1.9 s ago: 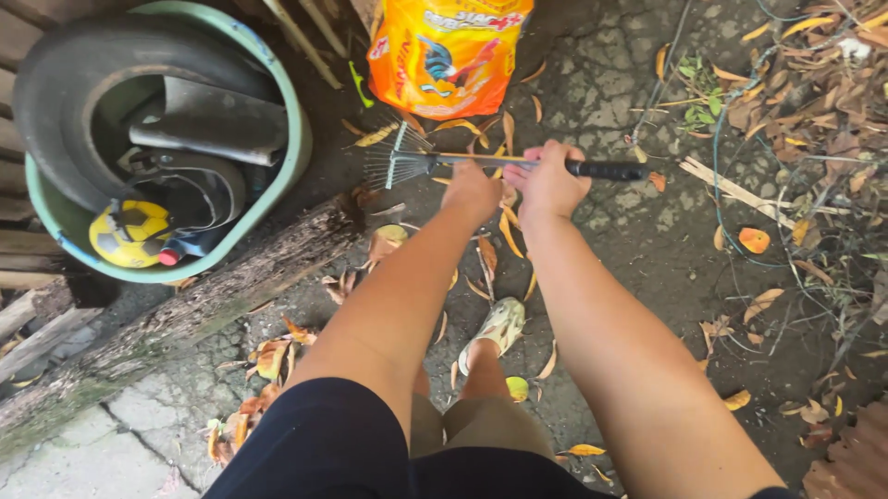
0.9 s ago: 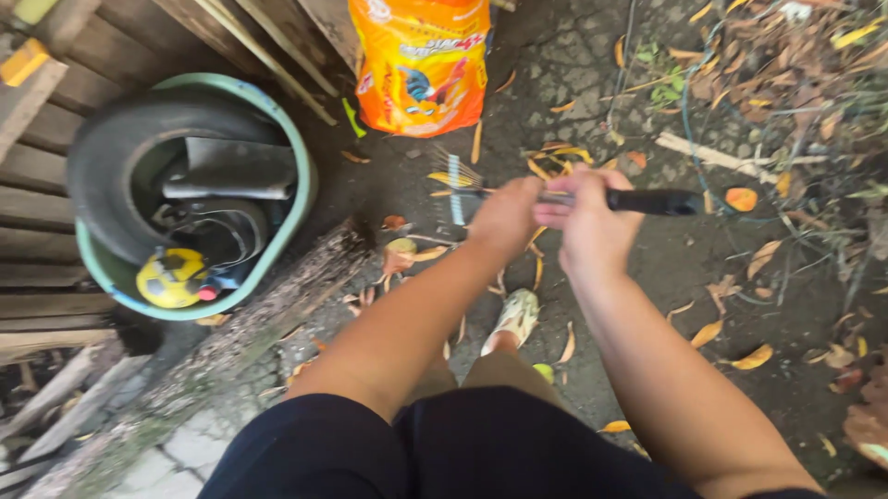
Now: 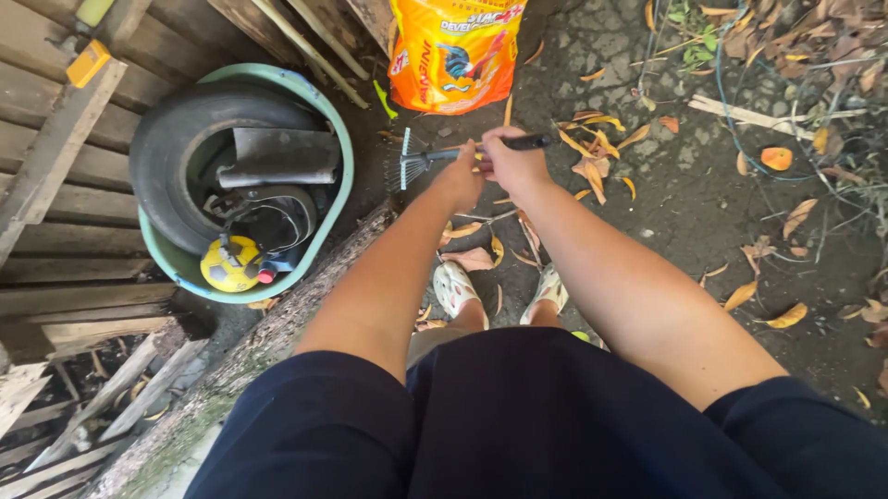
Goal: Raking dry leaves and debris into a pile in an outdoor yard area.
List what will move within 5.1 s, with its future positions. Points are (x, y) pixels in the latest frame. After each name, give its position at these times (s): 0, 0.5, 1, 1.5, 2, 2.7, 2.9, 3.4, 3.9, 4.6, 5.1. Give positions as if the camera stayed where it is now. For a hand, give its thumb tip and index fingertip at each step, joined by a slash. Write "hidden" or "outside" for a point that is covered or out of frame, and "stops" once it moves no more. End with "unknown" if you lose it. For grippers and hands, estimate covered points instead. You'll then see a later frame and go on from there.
small metal fan rake with black grip: (458, 152) (536, 163) (476, 146) (479, 118) (551, 134) (634, 124) (583, 152) (666, 136) (734, 161) (541, 194) (564, 168)
left hand: (476, 177)/(468, 139) (543, 207)/(557, 153) (480, 190)/(462, 134) (503, 154)/(479, 119) (574, 162)/(551, 129) (632, 160)/(615, 114) (590, 186)/(563, 144) (667, 168)/(647, 130) (703, 198)/(718, 141) (525, 229)/(531, 178) (555, 195)/(543, 159)
right hand: (487, 138)/(485, 137) (570, 159)/(567, 162) (500, 135)/(491, 139) (507, 93)/(506, 98) (601, 117)/(598, 119) (675, 106)/(664, 113) (621, 141)/(611, 142) (706, 126)/(699, 125) (770, 161)/(762, 158) (569, 199)/(561, 197) (594, 171)/(588, 167)

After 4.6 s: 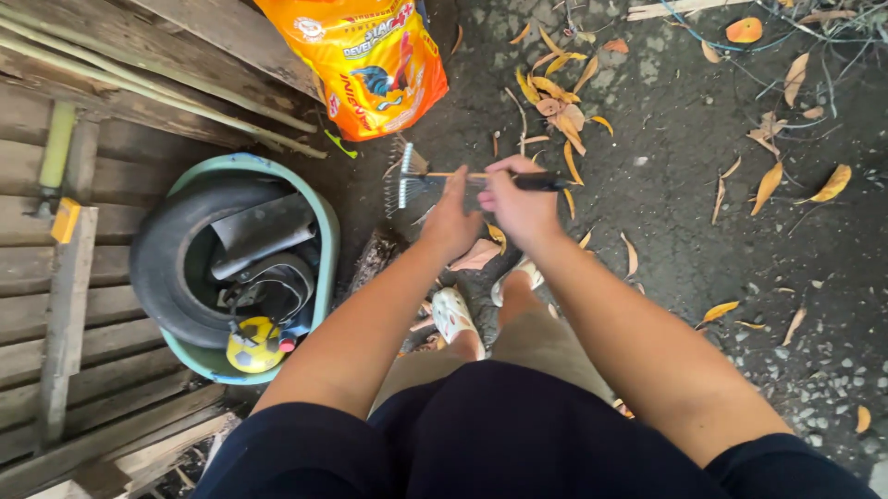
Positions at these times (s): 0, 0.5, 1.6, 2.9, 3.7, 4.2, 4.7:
small metal fan rake with black grip: (472, 176) (497, 140) (779, 55) (498, 288) (402, 413) (391, 398) (421, 353)
left hand: (476, 215)/(460, 164) (503, 170)/(479, 140) (767, 76)/(773, 52) (511, 311)/(513, 301) (411, 383)/(400, 407) (400, 339)/(398, 332) (439, 281)/(439, 276)
right hand: (496, 170)/(489, 171) (523, 131)/(516, 130) (808, 60)/(803, 55) (528, 313)/(526, 303) (405, 416)/(404, 412) (407, 359)/(403, 362) (440, 315)/(416, 325)

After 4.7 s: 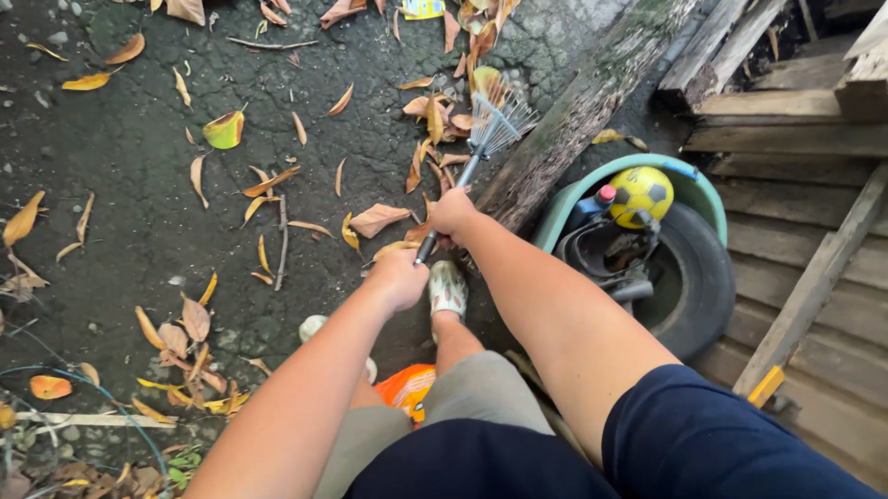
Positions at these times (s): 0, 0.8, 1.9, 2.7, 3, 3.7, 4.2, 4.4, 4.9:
small metal fan rake with black grip: (468, 172) (252, 329) (276, 343) (38, 422) (130, 395) (201, 394) outside outside (99, 378)
left hand: (421, 270)/(421, 270) (153, 463)/(156, 459) (223, 393)/(226, 372) (68, 458)/(24, 461) (111, 463)/(84, 462) (158, 439)/(159, 430) outside outside (37, 478)/(30, 462)
right hand: (435, 205)/(466, 196) (225, 344)/(242, 344) (265, 331)/(269, 333) (72, 387)/(75, 404) (155, 363)/(152, 379) (201, 373)/(208, 372) outside outside (136, 361)/(139, 364)

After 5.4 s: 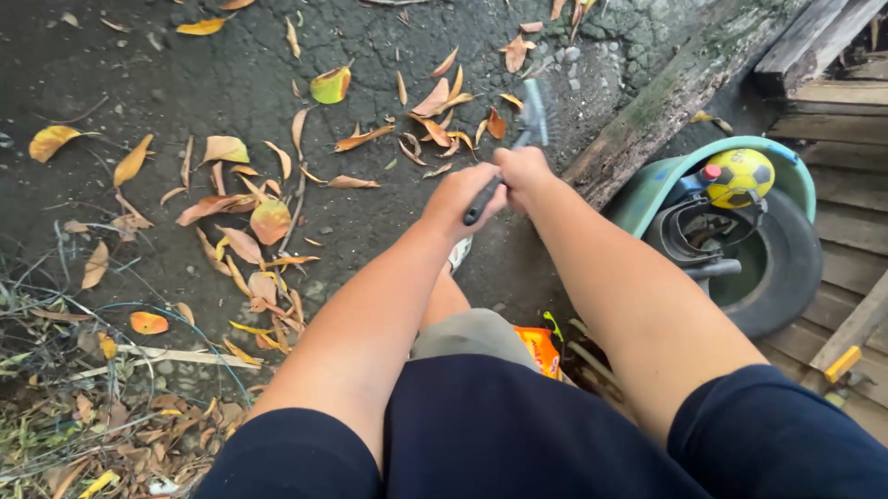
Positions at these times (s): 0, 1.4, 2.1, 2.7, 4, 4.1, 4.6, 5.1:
small metal fan rake with black grip: (511, 155) (380, 239) (205, 293) (319, 187) outside outside outside outside
left hand: (505, 193)/(500, 183) (359, 307)/(348, 300) (184, 339)/(166, 338) (314, 268)/(295, 264) outside outside outside (427, 76)/(437, 43)
right hand: (496, 156)/(494, 161) (376, 233)/(377, 240) (194, 285)/(200, 286) (322, 201)/(322, 210) outside outside outside (414, 40)/(416, 51)

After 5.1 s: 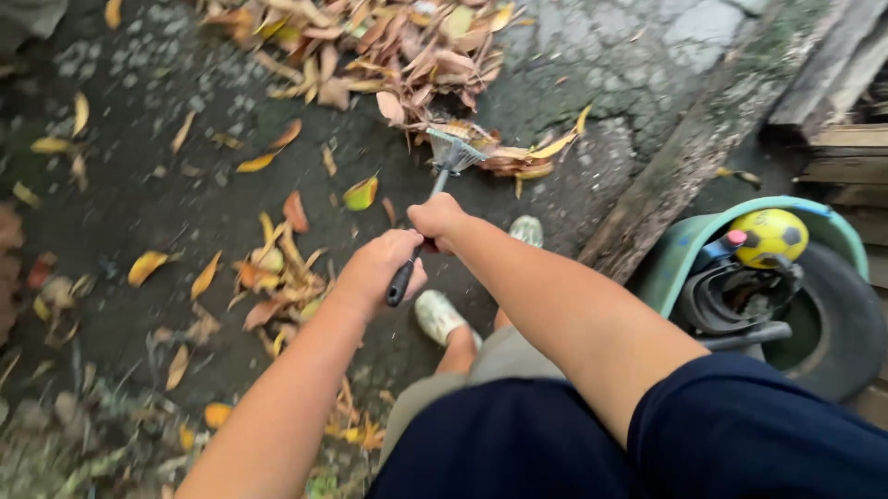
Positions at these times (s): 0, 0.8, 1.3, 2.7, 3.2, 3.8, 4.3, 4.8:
small metal fan rake with black grip: (437, 190) (428, 305) (596, 237) (318, 384) (431, 405) (437, 384) (257, 453) (213, 498)
pile of dry leaves: (382, 55) (224, 379) stops
small yellow wrapper: (495, 108) (367, 253) (411, 246) (201, 395) (267, 224) stops
left hand: (416, 270)/(420, 245) (452, 399)/(440, 387) (599, 315)/(605, 303) (341, 488)/(347, 460) outside/(430, 495) (417, 462)/(417, 469) outside outside
right hand: (410, 213)/(413, 221) (422, 285)/(427, 289) (573, 237)/(576, 241) (354, 363)/(363, 366) (434, 392)/(439, 402) (426, 373)/(429, 370) (281, 415)/(287, 403) (256, 446)/(265, 444)

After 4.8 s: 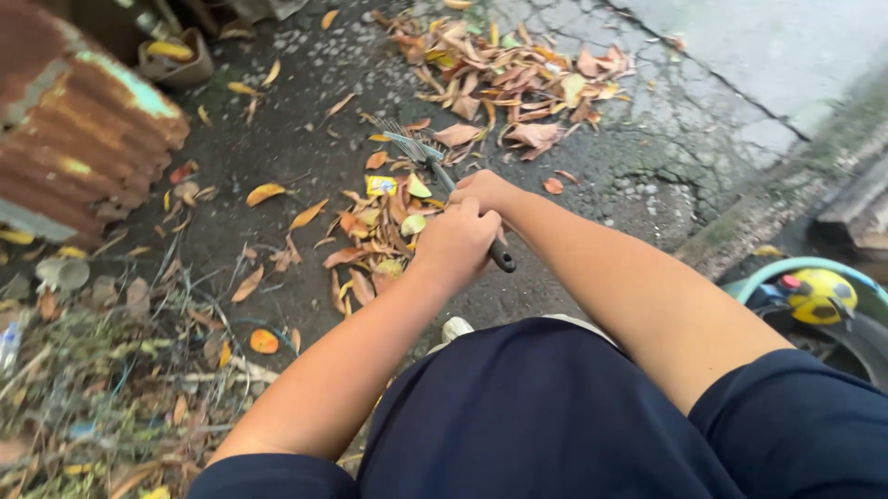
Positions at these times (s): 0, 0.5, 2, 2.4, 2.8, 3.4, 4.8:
small metal fan rake with black grip: (450, 186) (545, 150) (737, 0) outside outside outside outside
pile of dry leaves: (506, 76) (506, 76) (506, 76) (506, 76) (506, 76) outside outside
left hand: (496, 246)/(488, 234) (581, 212)/(571, 201) (711, 35)/(714, 39) outside outside outside outside
right hand: (454, 200)/(456, 206) (540, 170)/(537, 171) (694, 36)/(695, 41) outside (703, 1)/(703, 6) outside/(640, 0) outside

